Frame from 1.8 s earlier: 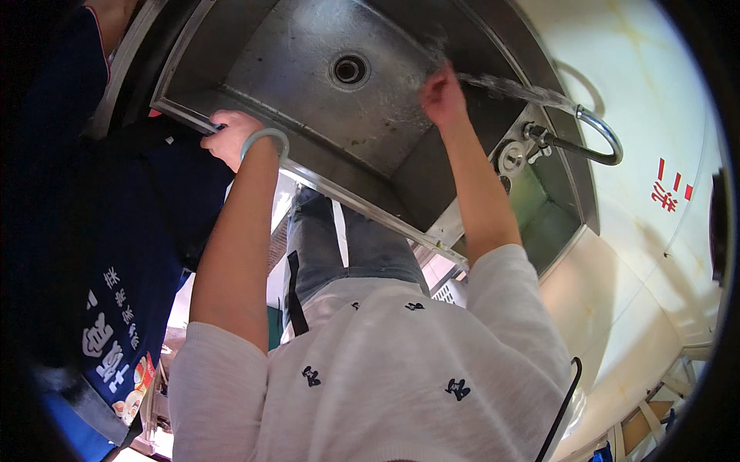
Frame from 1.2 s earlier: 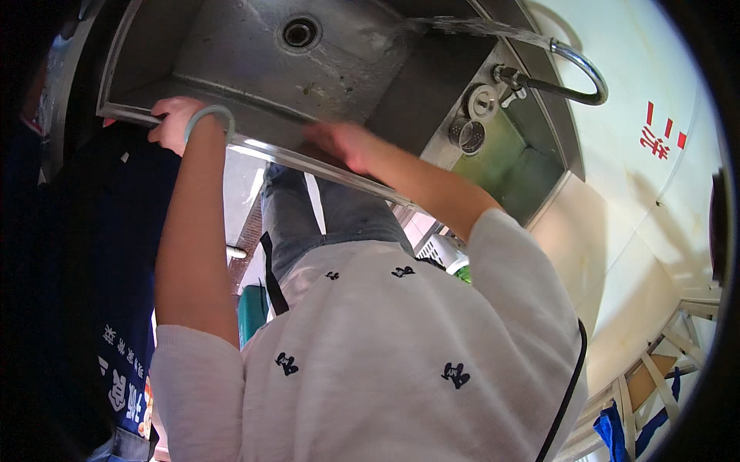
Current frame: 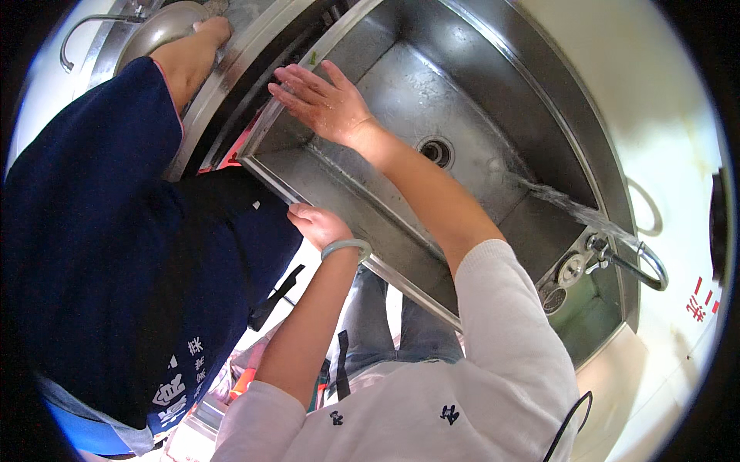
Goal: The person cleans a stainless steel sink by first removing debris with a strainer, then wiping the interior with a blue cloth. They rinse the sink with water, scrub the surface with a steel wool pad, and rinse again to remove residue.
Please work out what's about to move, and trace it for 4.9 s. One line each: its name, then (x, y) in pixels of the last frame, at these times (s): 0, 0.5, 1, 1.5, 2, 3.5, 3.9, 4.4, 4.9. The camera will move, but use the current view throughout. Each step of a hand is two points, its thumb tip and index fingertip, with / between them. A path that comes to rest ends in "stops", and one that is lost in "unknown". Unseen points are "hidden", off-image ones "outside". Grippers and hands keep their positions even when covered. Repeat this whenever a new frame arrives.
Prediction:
right hand: (296, 111)/(270, 89) (495, 146)/(488, 143) (433, 39)/(424, 33) (366, 159)/(358, 146) (379, 135)/(385, 116) (516, 145)/(511, 138) (321, 158)/(311, 145) (365, 196)/(352, 182) (333, 171)/(317, 163)

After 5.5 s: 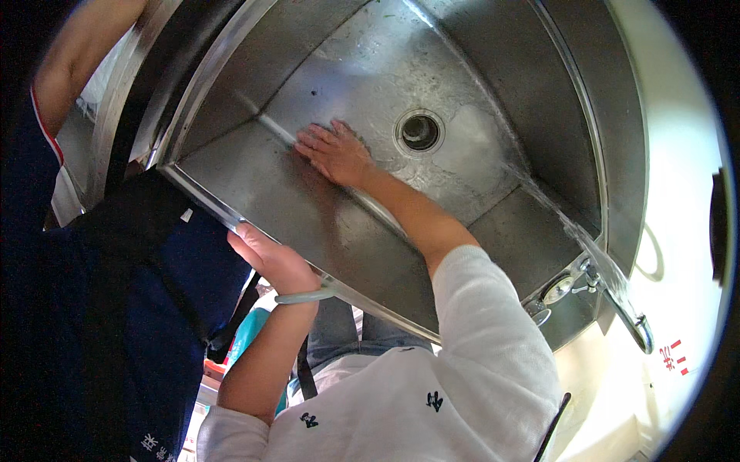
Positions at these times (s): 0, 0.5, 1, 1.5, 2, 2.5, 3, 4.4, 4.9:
left hand: (240, 230)/(243, 213) (238, 224)/(236, 213) (234, 224)/(229, 214) (234, 225)/(229, 217) (239, 224)/(240, 208) (242, 228)/(239, 212) (236, 226)/(237, 210) (233, 222)/(235, 208) (235, 218)/(231, 203)
right hand: (316, 156)/(304, 138) (281, 149)/(269, 129) (293, 117)/(277, 103) (381, 4)/outside (409, 46)/(412, 27) (414, 90)/(440, 75) (394, 81)/(409, 55) (385, 20)/(407, 3) (293, 129)/(279, 108)

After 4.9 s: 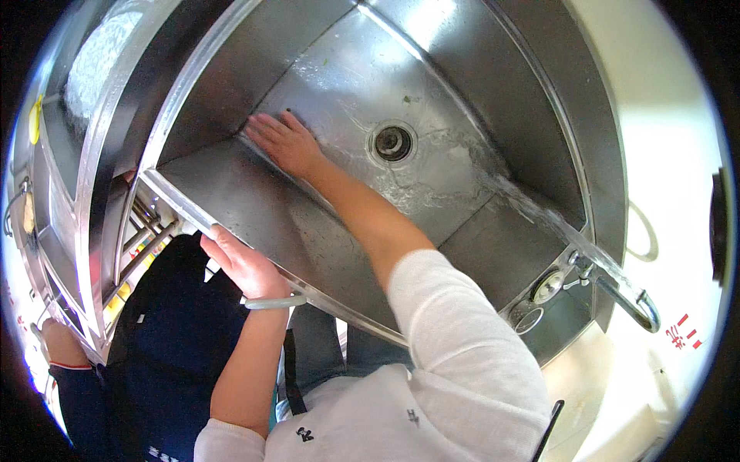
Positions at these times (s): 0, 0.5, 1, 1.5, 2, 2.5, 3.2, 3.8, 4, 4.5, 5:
round metal drain strainer basket: (526, 318) (526, 318) (526, 318) (526, 318) (526, 318) (526, 318) (526, 318) (522, 303) (499, 270) (471, 159) (440, 139)
left hand: (213, 231)/(211, 219) (211, 232)/(212, 220) (211, 225)/(211, 218) (209, 224)/(212, 215) (213, 229)/(212, 219) (215, 235)/(211, 231) (207, 213)/(215, 210) (214, 193)/(224, 201) (212, 197)/(220, 204) (211, 207)/(220, 211) (212, 205)/(219, 212)
right hand: (270, 150)/(256, 129) (384, 145)/(395, 123) (394, 152)/(410, 131) (422, 153)/(434, 140) (372, 164)/(368, 144) (303, 84)/(302, 64) (384, 187)/(402, 167) (518, 307)/(524, 303) (506, 262)/(515, 249) (475, 161)/(473, 160) (447, 140)/(453, 132)

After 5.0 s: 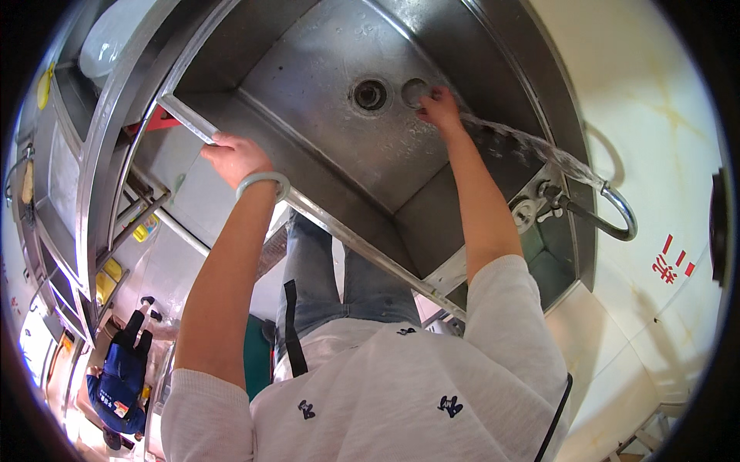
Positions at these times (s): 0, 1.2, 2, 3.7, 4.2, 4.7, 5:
round metal drain strainer basket: (415, 94) (361, 91) (370, 96) stops
left hand: (215, 131)/(220, 143) (201, 132)/(203, 137) (209, 129)/(213, 140) unknown
right hand: (421, 94)/(428, 90) (355, 110)/(369, 89) (390, 169)/(391, 152) (591, 147)/(610, 140) (596, 161)/(614, 146) (602, 220)/(625, 208) (580, 259)/(600, 249)

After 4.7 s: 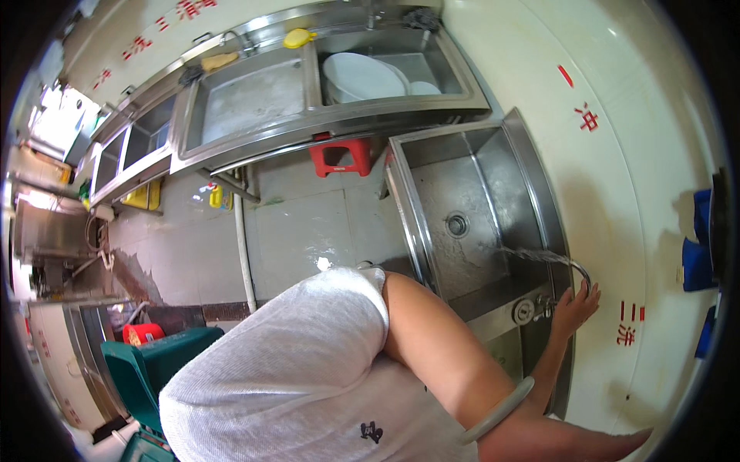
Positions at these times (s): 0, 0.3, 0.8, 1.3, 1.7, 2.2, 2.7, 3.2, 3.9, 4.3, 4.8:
right hand: (573, 290)/(587, 281) (561, 322)/(574, 316) (508, 371)/(521, 369) (459, 392)/(468, 395) (464, 389)/(471, 392) (484, 371)/(491, 371) (541, 315)/(551, 307) (515, 396)/(513, 397) (485, 376)/(484, 376) (528, 357)/(529, 350) (521, 303)/(533, 294)

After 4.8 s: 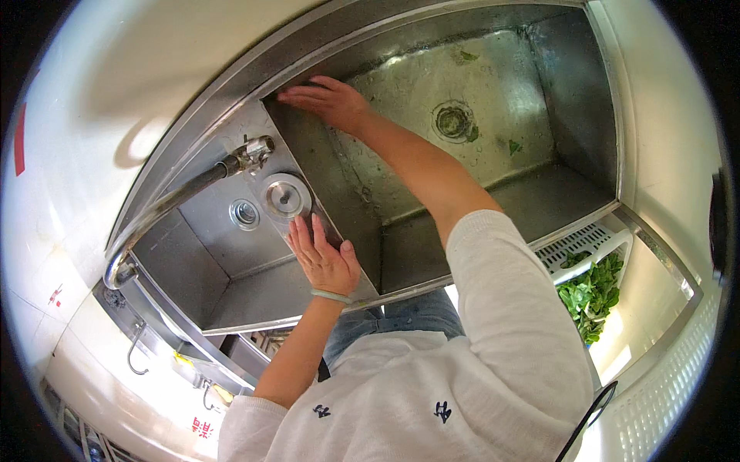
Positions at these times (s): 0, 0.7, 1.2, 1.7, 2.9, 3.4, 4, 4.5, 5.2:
right hand: (313, 103)/(284, 94) (302, 115)/(294, 105) (384, 114)/(375, 117) (329, 96)/(328, 94) (285, 89)/(291, 78) (288, 89)/(297, 75) (294, 90)/(294, 76) (412, 127)/(410, 127) (372, 114)/(373, 112)

